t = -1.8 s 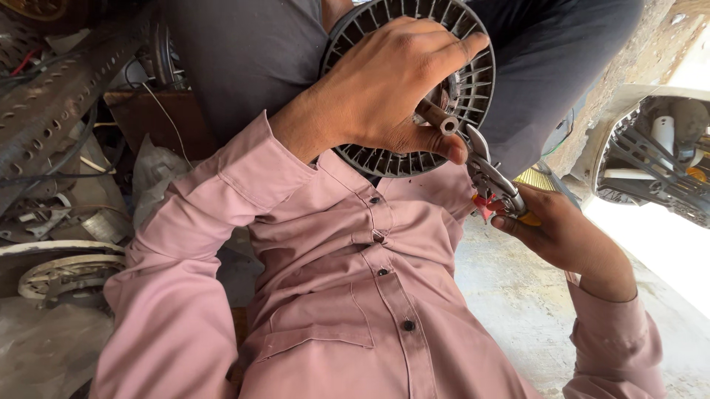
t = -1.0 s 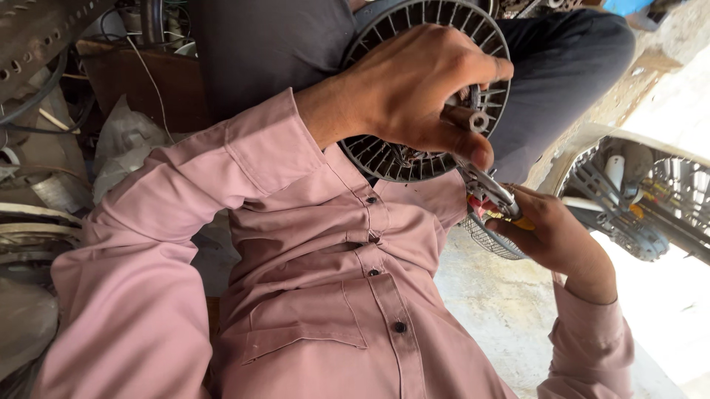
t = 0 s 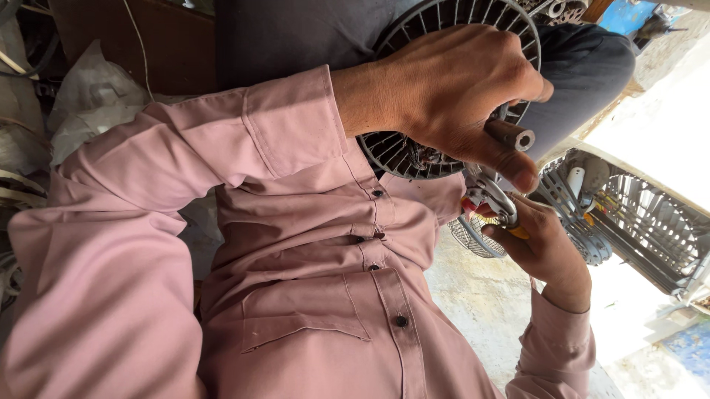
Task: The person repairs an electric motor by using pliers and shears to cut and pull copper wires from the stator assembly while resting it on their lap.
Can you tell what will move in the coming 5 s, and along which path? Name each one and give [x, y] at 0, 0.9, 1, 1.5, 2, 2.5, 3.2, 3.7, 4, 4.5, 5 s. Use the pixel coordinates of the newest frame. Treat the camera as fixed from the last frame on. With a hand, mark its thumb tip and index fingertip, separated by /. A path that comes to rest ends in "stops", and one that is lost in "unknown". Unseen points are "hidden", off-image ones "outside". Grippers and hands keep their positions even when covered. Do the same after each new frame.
motor stator with steel shaft: [475, 124] [465, 120] [465, 124] [469, 121] [475, 115] [471, 112] [466, 122] [478, 106] [480, 101] [498, 86] [493, 92]
metal shears with red and yellow handles: [491, 199] [492, 196] [495, 193] [487, 180] [490, 185] [497, 176] [484, 185] [465, 175] [462, 172] [473, 176] [467, 170]
left hand: [518, 192]/[487, 113] [525, 132]/[500, 96] [524, 143]/[504, 93] [517, 174]/[529, 100] [544, 126]/[553, 92] [538, 160]/[545, 89] [537, 142]/[565, 89] [501, 173]/[530, 92] [533, 140]/[533, 63] [540, 31]/[538, 44] [536, 31]/[543, 43]
right hand: [483, 231]/[485, 211] [473, 232]/[477, 205] [484, 233]/[483, 213] [481, 216]/[482, 200] [491, 248]/[466, 203] [503, 231]/[488, 194] [462, 252]/[462, 223] [444, 197]/[453, 202] [451, 204]/[463, 191] [463, 228]/[461, 205] [446, 224]/[449, 202]

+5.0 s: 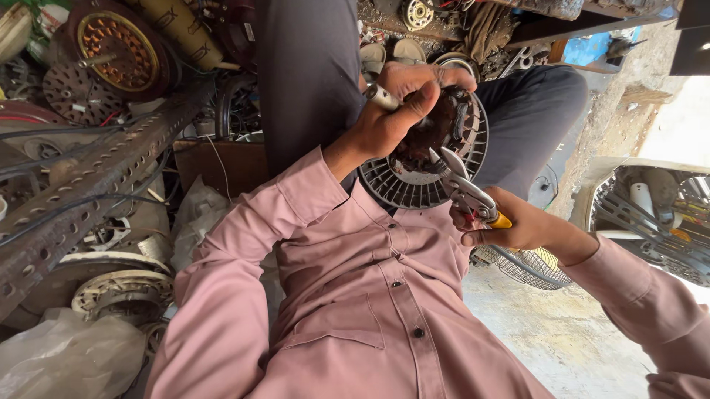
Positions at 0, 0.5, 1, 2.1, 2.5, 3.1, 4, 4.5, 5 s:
motor stator with steel shaft: [437, 129] [435, 121] [439, 151] [433, 145] [436, 147] [436, 147] [437, 154] [440, 152] [432, 144]
metal shears with red and yellow handles: [467, 195] [456, 203] [518, 198] [478, 218] [482, 214] [485, 211] [487, 213] [485, 210] [472, 195]
left hand: [435, 87]/[463, 91] [421, 60]/[466, 83] [488, 169]/[480, 142] [473, 167]/[473, 128] [474, 170]/[473, 128] [475, 170]/[473, 128] [460, 141]/[495, 127] [460, 142]/[517, 95] [458, 153]/[508, 92]
right hand: [464, 245]/[462, 225] [474, 220]/[482, 208] [502, 232]/[507, 227] [480, 251]/[481, 241] [484, 244]/[485, 231] [485, 239]/[491, 225] [483, 244]/[483, 228] [482, 241]/[483, 228] [474, 228]/[478, 212]

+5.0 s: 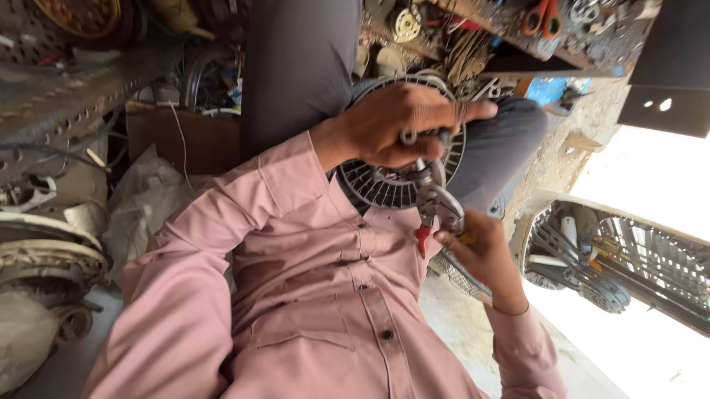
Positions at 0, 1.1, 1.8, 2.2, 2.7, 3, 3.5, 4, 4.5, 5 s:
motor stator with steel shaft: [413, 149] [447, 124] [461, 77] [461, 71] [453, 83] [463, 84] [461, 75] [467, 102] [462, 93] [460, 93]
metal shears with red and yellow handles: [438, 206] [452, 200] [445, 164] [453, 156] [454, 166] [449, 167] [453, 158] [447, 177] stops
left hand: [438, 161]/[489, 111] [467, 135]/[477, 87] [496, 51]/[500, 50] [485, 43]/[499, 29] [481, 60]/[495, 41] [480, 60]/[505, 45] [486, 46]/[507, 35] [473, 65]/[509, 67] [481, 58]/[499, 53] [478, 57]/[499, 56]
right hand: [436, 237]/[441, 223] [432, 242]/[439, 229] [414, 193]/[433, 192] [443, 187]/[447, 178] [443, 202]/[449, 196] [423, 207]/[429, 191] [421, 177]/[432, 179] [430, 204]/[434, 189] [427, 198]/[439, 188] [425, 205]/[432, 196]

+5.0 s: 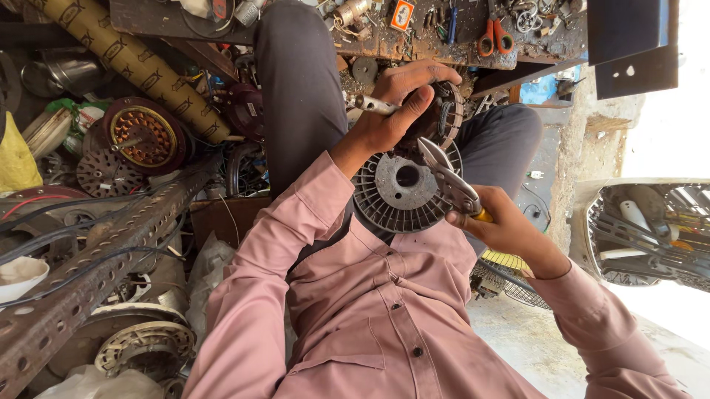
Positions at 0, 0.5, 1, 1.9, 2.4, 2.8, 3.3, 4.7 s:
motor stator with steel shaft: [430, 120] [424, 148] [421, 174] [423, 173] [425, 172] [428, 172] [429, 167] [423, 152]
metal shears with red and yellow handles: [456, 188] [489, 226] [483, 242] [473, 231] [476, 232] [477, 231] [483, 229] [478, 213]
left hand: [429, 92]/[455, 83] [460, 152]/[456, 122] [446, 194]/[455, 165] [463, 193]/[458, 157] [469, 181]/[465, 152] [472, 174]/[464, 152] [463, 144]/[475, 133] [448, 142]/[481, 112]
right hand: [444, 220]/[449, 211] [491, 262]/[490, 251] [499, 276]/[496, 263] [483, 260]/[485, 251] [483, 261]/[489, 248] [484, 259]/[495, 250] [481, 254]/[490, 244] [470, 233]/[478, 225]

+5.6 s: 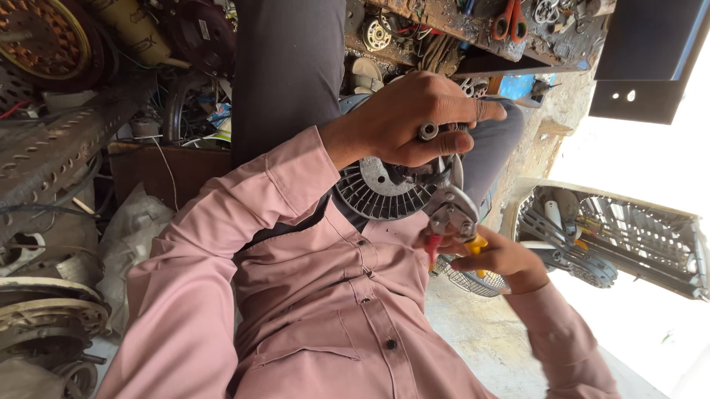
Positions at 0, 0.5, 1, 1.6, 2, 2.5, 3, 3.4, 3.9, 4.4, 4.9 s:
motor stator with steel shaft: [428, 144] [450, 117] [460, 119] [459, 124] [455, 117] [454, 104] [448, 90] [453, 109] [453, 111] [450, 112] [443, 105]
metal shears with red and yellow handles: [451, 211] [443, 198] [444, 193] [441, 197] [448, 191] [449, 181] [444, 171] [442, 185] [431, 186] stops
left hand: [472, 148]/[505, 112] [471, 138]/[499, 76] [476, 109]/[485, 76] [471, 109]/[494, 74] [477, 109]/[487, 65] [469, 88]/[484, 51] [458, 76]/[470, 32] [451, 91]/[482, 61] [456, 86]/[480, 66] [457, 80]/[475, 63] [450, 64]/[471, 68]
right hand: [455, 268]/[434, 233] [426, 243]/[432, 222] [430, 233]/[423, 213] [408, 219]/[435, 222] [432, 217]/[433, 205] [419, 218]/[430, 210] [418, 186]/[432, 185] [430, 214]/[428, 197] [409, 214]/[422, 210] [423, 217]/[428, 199] [413, 220]/[426, 210]

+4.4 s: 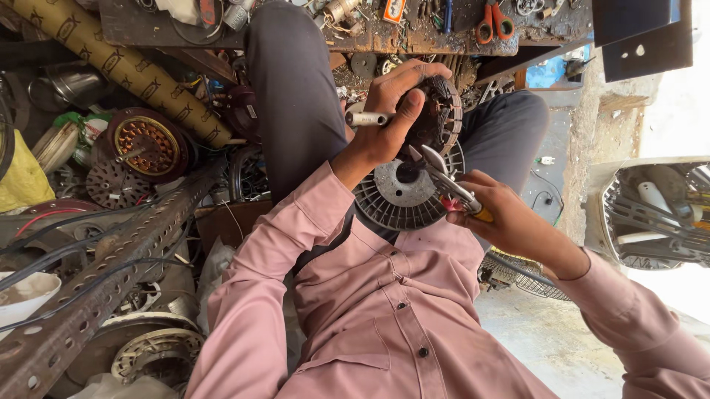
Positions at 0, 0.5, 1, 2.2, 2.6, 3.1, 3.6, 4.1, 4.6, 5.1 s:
motor stator with steel shaft: [430, 120] [428, 115] [431, 114] [421, 169] [418, 171] [421, 170] [433, 175] [442, 179] [445, 179] [435, 170]
metal shears with red and yellow handles: [451, 188] [453, 188] [447, 190] [495, 242] [479, 242] [477, 234] [484, 235] [492, 239] [489, 236] [484, 231]
left hand: [418, 94]/[446, 73] [416, 82]/[449, 78] [419, 83]/[450, 80] [453, 190]/[451, 159] [451, 188]/[451, 152] [461, 188]/[453, 152] [478, 189]/[467, 154] [490, 196]/[454, 163] [483, 198]/[450, 160] [478, 182]/[474, 137]
right hand: [444, 219]/[447, 202] [441, 225]/[453, 214] [440, 229]/[438, 207] [502, 274]/[501, 265] [482, 269]/[486, 262] [479, 264]/[481, 255] [484, 266]/[483, 247] [487, 268]/[488, 250] [483, 262]/[487, 247] [483, 258]/[484, 247]

